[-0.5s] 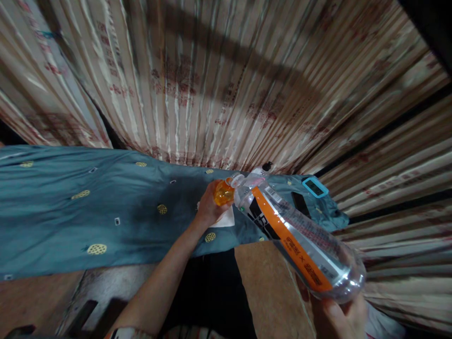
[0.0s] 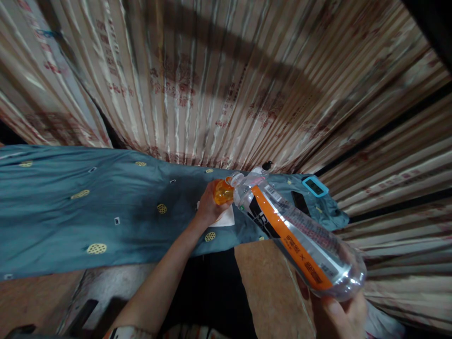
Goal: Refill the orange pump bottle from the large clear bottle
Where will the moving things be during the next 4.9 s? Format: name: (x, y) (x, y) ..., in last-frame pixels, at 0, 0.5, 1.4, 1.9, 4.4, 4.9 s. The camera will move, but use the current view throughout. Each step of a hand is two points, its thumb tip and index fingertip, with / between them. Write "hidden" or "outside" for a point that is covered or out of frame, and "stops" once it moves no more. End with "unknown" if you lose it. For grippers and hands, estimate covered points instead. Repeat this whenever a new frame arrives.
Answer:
right hand: (322, 282)/(333, 244) (322, 281)/(335, 243) (321, 282)/(332, 242) (325, 282)/(339, 237) stops

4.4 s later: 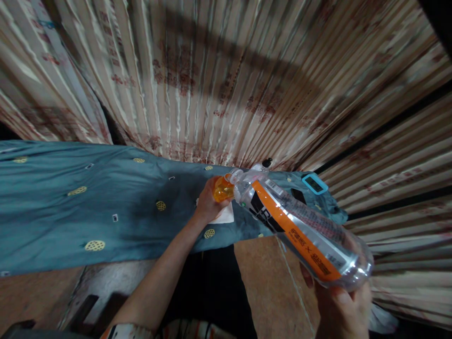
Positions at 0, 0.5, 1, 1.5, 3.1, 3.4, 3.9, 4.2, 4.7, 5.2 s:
right hand: (327, 278)/(337, 233) (330, 276)/(339, 232) (329, 273)/(343, 228) (333, 274)/(342, 228) (334, 277)/(335, 234) (331, 278)/(333, 238) (332, 274)/(335, 233) (332, 278)/(334, 236) (336, 282)/(338, 232) (327, 283)/(336, 240)

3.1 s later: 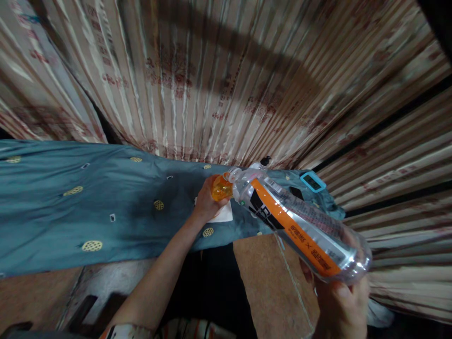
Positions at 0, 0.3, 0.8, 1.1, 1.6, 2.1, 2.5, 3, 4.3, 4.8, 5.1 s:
right hand: (332, 273)/(333, 231) (329, 274)/(331, 235) (330, 271)/(333, 229) (330, 274)/(332, 233) (334, 278)/(335, 229) (325, 279)/(333, 237) (323, 278)/(331, 235) (325, 277)/(332, 229) (325, 274)/(331, 233) (330, 269)/(331, 227) (327, 269)/(335, 228)

